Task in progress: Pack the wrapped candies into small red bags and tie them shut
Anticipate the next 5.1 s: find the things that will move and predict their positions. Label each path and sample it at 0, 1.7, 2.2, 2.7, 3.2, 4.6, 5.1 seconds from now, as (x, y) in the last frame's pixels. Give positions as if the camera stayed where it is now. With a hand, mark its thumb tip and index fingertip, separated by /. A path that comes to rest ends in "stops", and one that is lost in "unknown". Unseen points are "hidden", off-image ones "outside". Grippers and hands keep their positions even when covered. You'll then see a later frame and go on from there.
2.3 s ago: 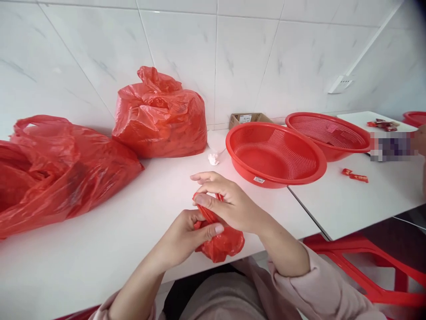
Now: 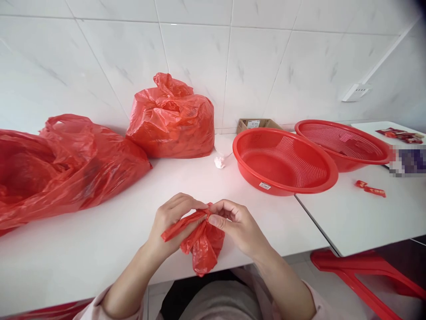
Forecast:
right hand: (208, 216)/(207, 216) (231, 201)/(228, 190) (219, 202)/(217, 191) (232, 209)/(231, 196) (240, 216)/(241, 198) (229, 220)/(228, 197) (226, 222)/(226, 198)

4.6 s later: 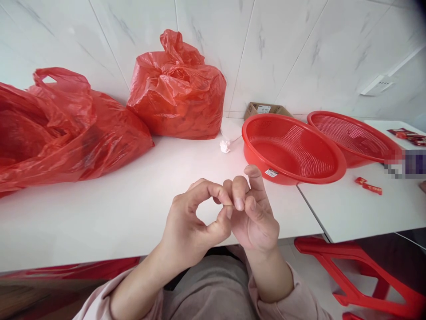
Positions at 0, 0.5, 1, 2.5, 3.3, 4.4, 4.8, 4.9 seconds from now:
right hand: (249, 199)/(248, 176) (246, 200)/(247, 176) (244, 200)/(245, 174) (240, 204)/(245, 175) (235, 207)/(242, 176) (242, 200)/(246, 171) (239, 198)/(244, 172) (238, 199)/(243, 172)

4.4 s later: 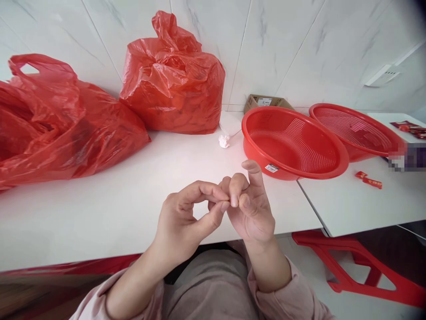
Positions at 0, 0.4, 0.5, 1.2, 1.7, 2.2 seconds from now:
left hand: (227, 201)/(227, 202) (222, 202)/(223, 203) (222, 202)/(223, 203) (220, 203)/(223, 200) (216, 199)/(219, 202) (219, 212)/(220, 215)
right hand: (241, 198)/(246, 168) (238, 197)/(244, 168) (238, 198)/(242, 169) (237, 197)/(243, 167) (233, 194)/(239, 166) (235, 182)/(241, 161)

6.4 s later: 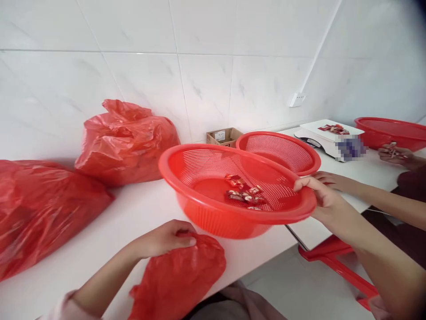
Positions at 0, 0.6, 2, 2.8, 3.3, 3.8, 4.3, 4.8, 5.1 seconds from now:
small red plastic bag: (180, 276) (168, 242) (198, 229) (193, 250) (174, 252) (174, 240) (182, 247) (177, 245) (196, 279)
red plastic colander basket: (236, 189) (234, 171) stops
left hand: (198, 233)/(197, 236) (158, 214)/(163, 226) (154, 242)/(166, 226) (136, 242)/(151, 219) (143, 253)/(150, 234) (128, 243)/(124, 241) (150, 239)/(162, 240) (140, 243)/(159, 220) (153, 237)/(168, 225)
right hand: (291, 201)/(295, 193) (264, 211)/(279, 191) (231, 219)/(247, 230) (236, 238)/(237, 219) (187, 293)/(161, 299) (210, 244)/(197, 217) (189, 232)/(183, 239) (201, 255)/(182, 246) (220, 173)/(214, 165)

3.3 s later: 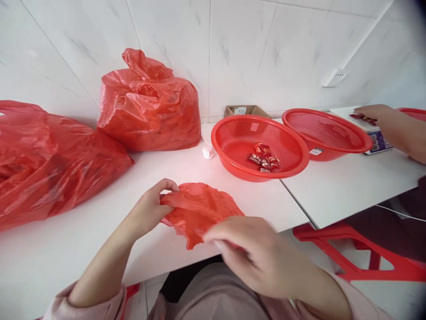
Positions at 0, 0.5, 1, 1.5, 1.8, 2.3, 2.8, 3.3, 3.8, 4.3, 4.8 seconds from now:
small red plastic bag: (200, 212) (198, 203) (205, 209) (203, 207) (220, 235) (216, 216) (213, 205) (220, 212) (215, 216) (221, 209) (221, 208)
dark red wrapped candy: hidden hidden hidden hidden hidden (246, 140) (237, 157) (222, 188) stops
left hand: (173, 209)/(178, 194) (159, 199)/(155, 197) (177, 199)/(186, 201) (166, 201)/(182, 185) (180, 197)/(192, 190) (191, 178)/(192, 174) (191, 186)/(189, 168) (192, 186)/(195, 171) (191, 189)/(194, 170) stops
right hand: (227, 241)/(207, 241) (229, 211)/(217, 187) (212, 198)/(204, 203) (229, 216)/(210, 207) (250, 144)/(243, 136) (242, 145)/(239, 143) (221, 182)/(211, 177) (265, 171)/(262, 165) unknown

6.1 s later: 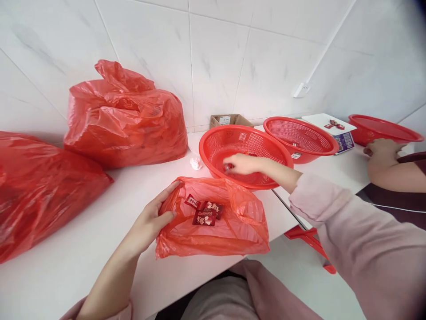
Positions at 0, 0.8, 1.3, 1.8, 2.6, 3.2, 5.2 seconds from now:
small red plastic bag: (213, 220) (213, 220) (213, 219) (213, 223) (213, 221) (213, 222) (188, 291)
red wrapped candy: (228, 166) (196, 224) (196, 224) hidden hidden hidden hidden
red wrapped candy: hidden hidden (217, 182) (198, 225) (198, 225) (198, 225) hidden
red wrapped candy: hidden (246, 157) (245, 157) (245, 157) (191, 216) (191, 216) hidden
left hand: (179, 208)/(181, 182) (178, 208)/(180, 181) (180, 209)/(180, 181) (178, 210)/(178, 180) (179, 210)/(179, 180) (178, 210)/(178, 181) (185, 205)/(172, 181)

